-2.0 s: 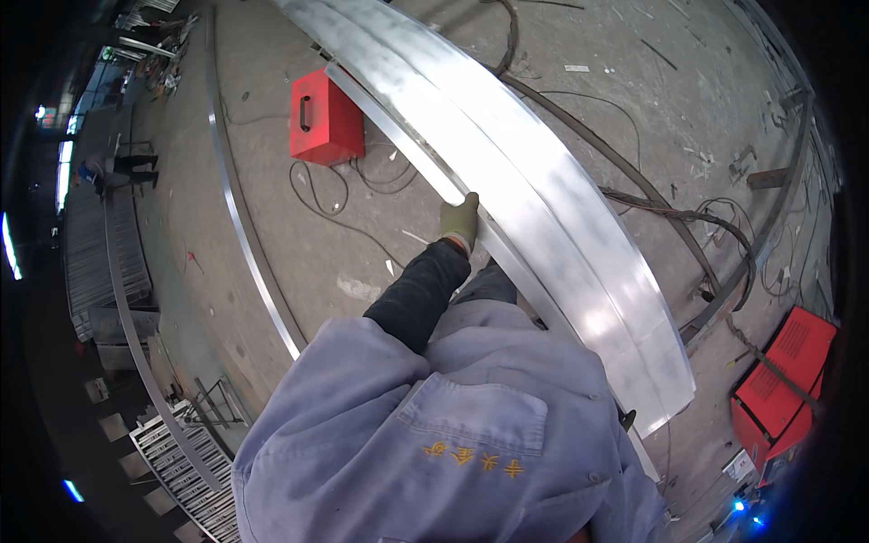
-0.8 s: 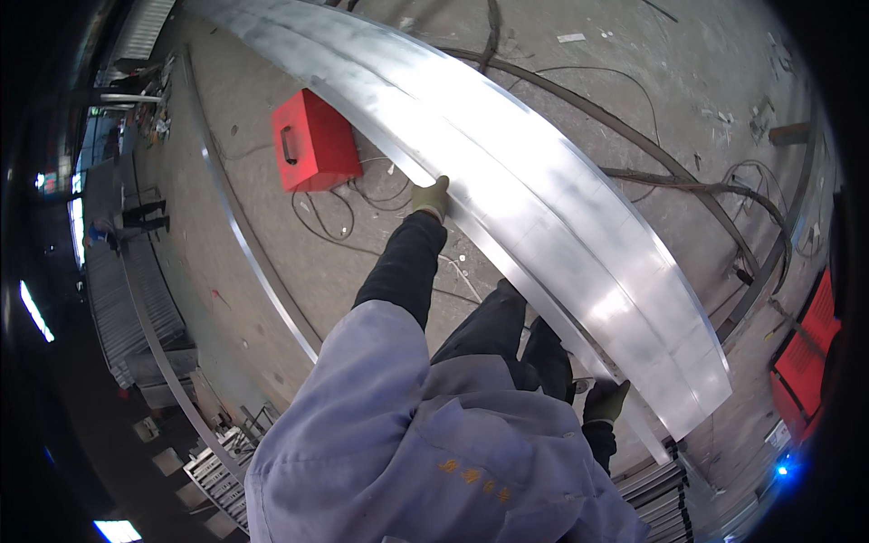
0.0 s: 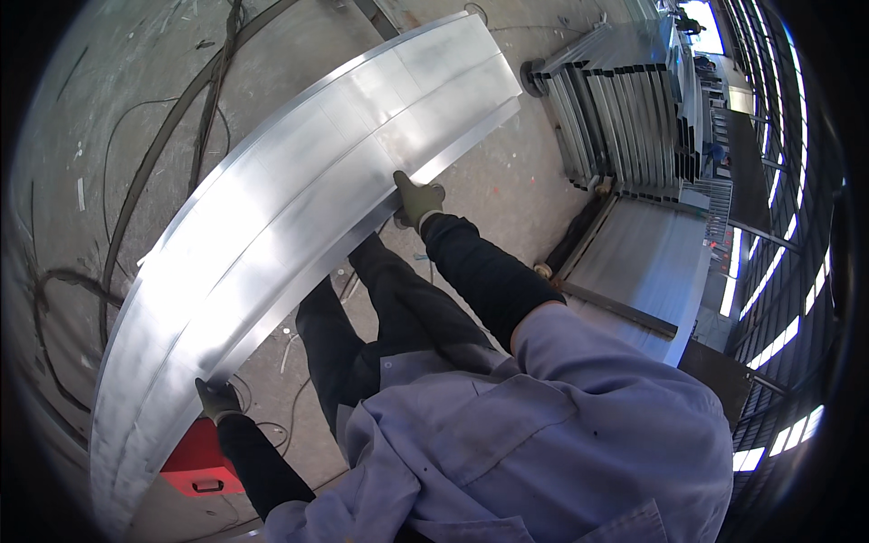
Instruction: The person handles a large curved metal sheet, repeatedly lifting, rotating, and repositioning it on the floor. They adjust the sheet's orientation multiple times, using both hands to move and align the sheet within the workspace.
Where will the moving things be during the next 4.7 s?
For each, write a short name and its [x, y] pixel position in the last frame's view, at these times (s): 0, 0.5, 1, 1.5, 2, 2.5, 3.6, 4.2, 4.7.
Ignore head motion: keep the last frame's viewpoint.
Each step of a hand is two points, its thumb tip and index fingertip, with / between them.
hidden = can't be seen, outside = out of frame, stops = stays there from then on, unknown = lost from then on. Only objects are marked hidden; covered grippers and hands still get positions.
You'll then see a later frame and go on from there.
long straight aluminum bar: [306, 274] [313, 244] [308, 241] [307, 249] [302, 253] [300, 250] [298, 248] [302, 223] [308, 228]
left hand: [194, 379]/[207, 373] [198, 356]/[212, 349] [200, 357]/[206, 351] [203, 350]/[213, 346] [207, 336]/[224, 343] [205, 330]/[225, 338] [205, 325]/[223, 334] [194, 339]/[208, 338] [220, 335]/[219, 326]
right hand: [396, 171]/[399, 194] [412, 140]/[419, 172] [404, 151]/[409, 154] [405, 140]/[416, 163] [413, 121]/[418, 147] [416, 118]/[423, 144] [416, 113]/[423, 139] [406, 116]/[412, 149] [424, 152]/[431, 150]

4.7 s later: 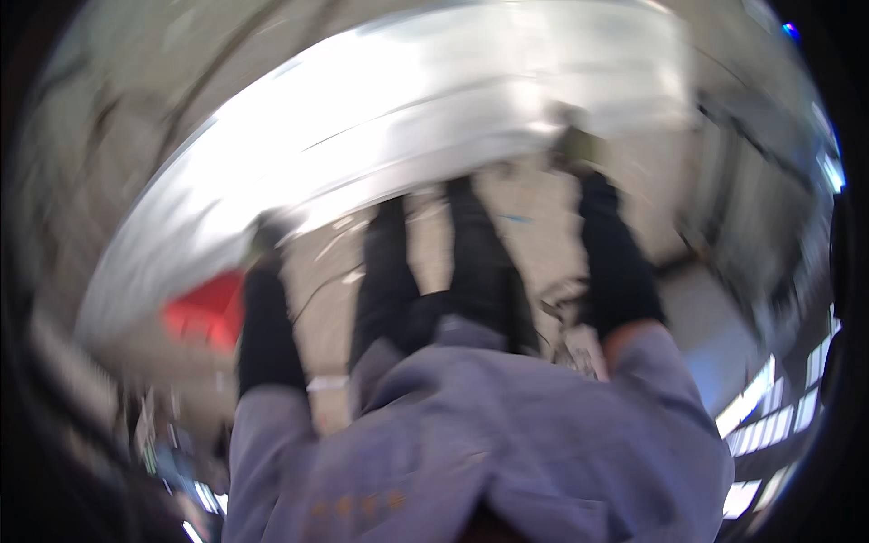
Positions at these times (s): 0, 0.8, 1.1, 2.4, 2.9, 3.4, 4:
long straight aluminum bar: [407, 171] [384, 193] [381, 183] [380, 189] [384, 188] [389, 193] [398, 187]
left hand: [276, 239]/[278, 229] [273, 217]/[290, 233] [273, 215]/[289, 231] [269, 214]/[283, 233] [271, 217]/[286, 239] [273, 220]/[283, 235] [260, 256]/[255, 239]
right hand: [552, 145]/[560, 147] [585, 109]/[577, 136] [583, 106]/[579, 136] [581, 114]/[578, 144] [580, 118]/[577, 147] [579, 117]/[571, 139] [559, 117]/[555, 148]

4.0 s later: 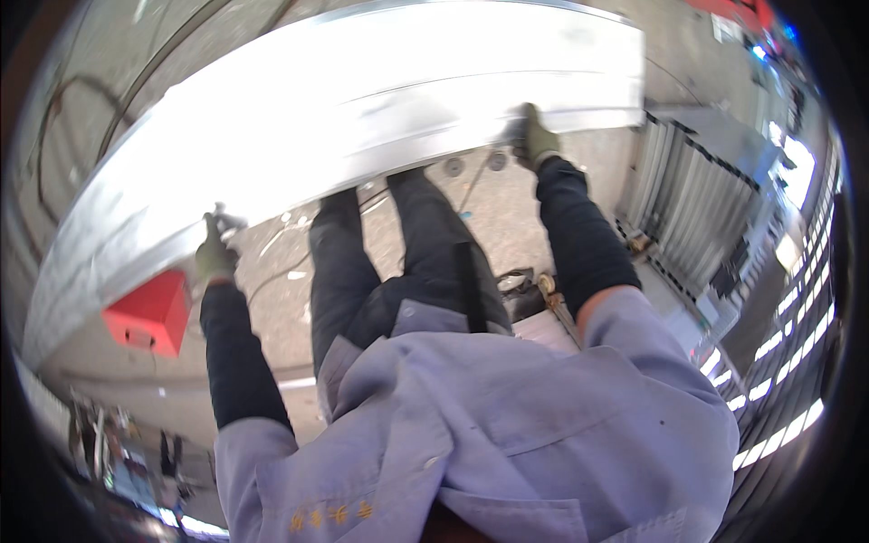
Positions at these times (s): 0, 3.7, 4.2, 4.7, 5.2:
long straight aluminum bar: [360, 163] [228, 236] stops
left hand: [215, 236]/[210, 219] [253, 247]/[257, 252] [250, 251]/[252, 253] [242, 239]/[238, 245] [252, 193]/[231, 204]

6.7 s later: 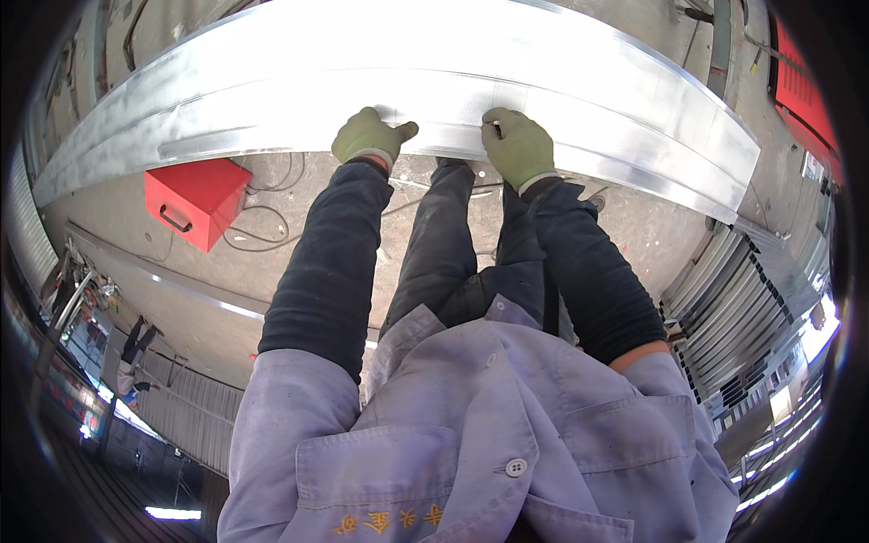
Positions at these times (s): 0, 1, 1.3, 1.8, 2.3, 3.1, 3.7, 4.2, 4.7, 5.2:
long straight aluminum bar: [448, 138] [477, 140] [496, 143] [519, 150] [519, 153] [501, 163] [499, 163] [505, 155] [606, 160] [643, 128]
small dark marker pen: [496, 128] [551, 144] [597, 155] [658, 174] [691, 189] [721, 203] [733, 208] [714, 230] [686, 215] [707, 185]
left hand: [412, 128]/[377, 123] [400, 128]/[364, 127] [393, 130]/[355, 129] [377, 132]/[341, 135] [354, 133]/[323, 139] [329, 135]/[304, 144] [326, 136]/[301, 146] [341, 133]/[312, 141] [347, 154]/[342, 117] [342, 119]/[341, 99]
right hand: [489, 125]/[490, 121] [548, 141]/[547, 136] [592, 152]/[589, 148] [652, 170]/[650, 169] [686, 185]/[685, 185] [717, 198]/[717, 199] [729, 204]/[729, 206] [715, 221]/[711, 218] [692, 202]/[679, 214] [708, 165]/[695, 186]

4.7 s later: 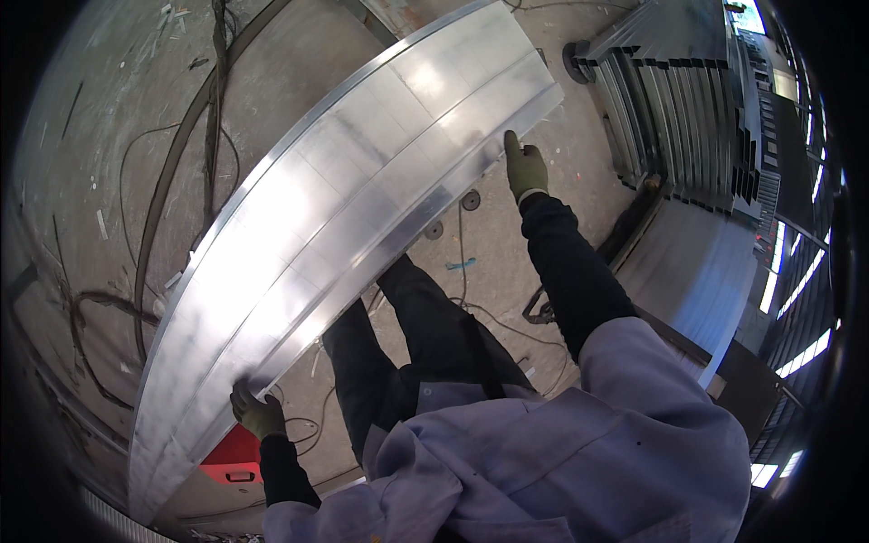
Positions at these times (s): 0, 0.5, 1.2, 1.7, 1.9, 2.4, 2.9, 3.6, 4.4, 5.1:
long straight aluminum bar: [346, 285] [330, 243] [304, 210] [281, 251] [279, 248] [275, 249] [273, 249] [270, 251] [264, 253] [255, 277]
small dark marker pen: [524, 148] [498, 112] [458, 77] hidden hidden hidden hidden hidden hidden [223, 258]
left hand: [264, 392]/[239, 380] [240, 380]/[227, 375] [209, 356]/[195, 340] [215, 341]/[198, 332] [215, 339]/[197, 329] [213, 334]/[194, 324] [213, 335]/[193, 324] [209, 339]/[186, 329] [222, 303]/[216, 323] [230, 291]/[226, 303]
right hand: [512, 137]/[521, 152] [472, 102]/[495, 123] [437, 65]/[466, 87] [456, 56]/[482, 82] [460, 55]/[485, 80] [467, 51]/[490, 74] [468, 48]/[496, 77] [468, 47]/[499, 75] [444, 81]/[440, 87] [215, 272]/[223, 271]

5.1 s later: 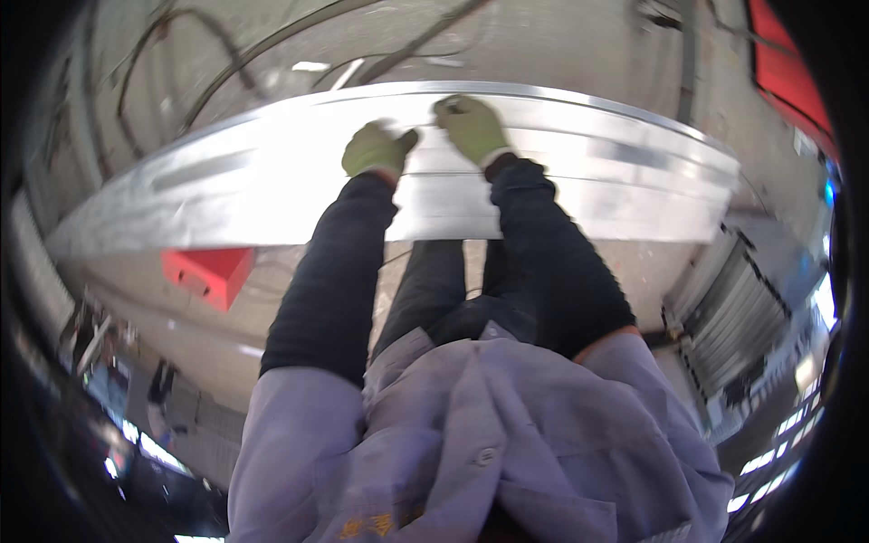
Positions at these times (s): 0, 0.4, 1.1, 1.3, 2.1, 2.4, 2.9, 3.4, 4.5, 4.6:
long straight aluminum bar: [445, 145] [483, 139] [493, 138] [520, 137] [547, 144] [545, 143] [546, 142] [545, 142] [432, 147] [430, 147]
small dark marker pen: [451, 107] [419, 112] [605, 143] hidden hidden hidden hidden hidden [445, 118] [437, 119]
left hand: [413, 135]/[384, 139] [400, 138]/[361, 145] [386, 141]/[355, 149] [357, 152]/[349, 149] [348, 147]/[324, 159] [346, 147]/[323, 159] [347, 147]/[325, 160] [349, 147]/[326, 159] [399, 147]/[362, 155] [401, 146]/[364, 153]
right hand: [433, 110]/[433, 116] [413, 113]/[418, 117] [600, 132]/[604, 124] [679, 164]/[682, 183] [684, 151]/[688, 179] [683, 151]/[688, 177] [683, 151]/[688, 177] [682, 150]/[688, 178] [462, 101]/[453, 111] [441, 104]/[437, 113]

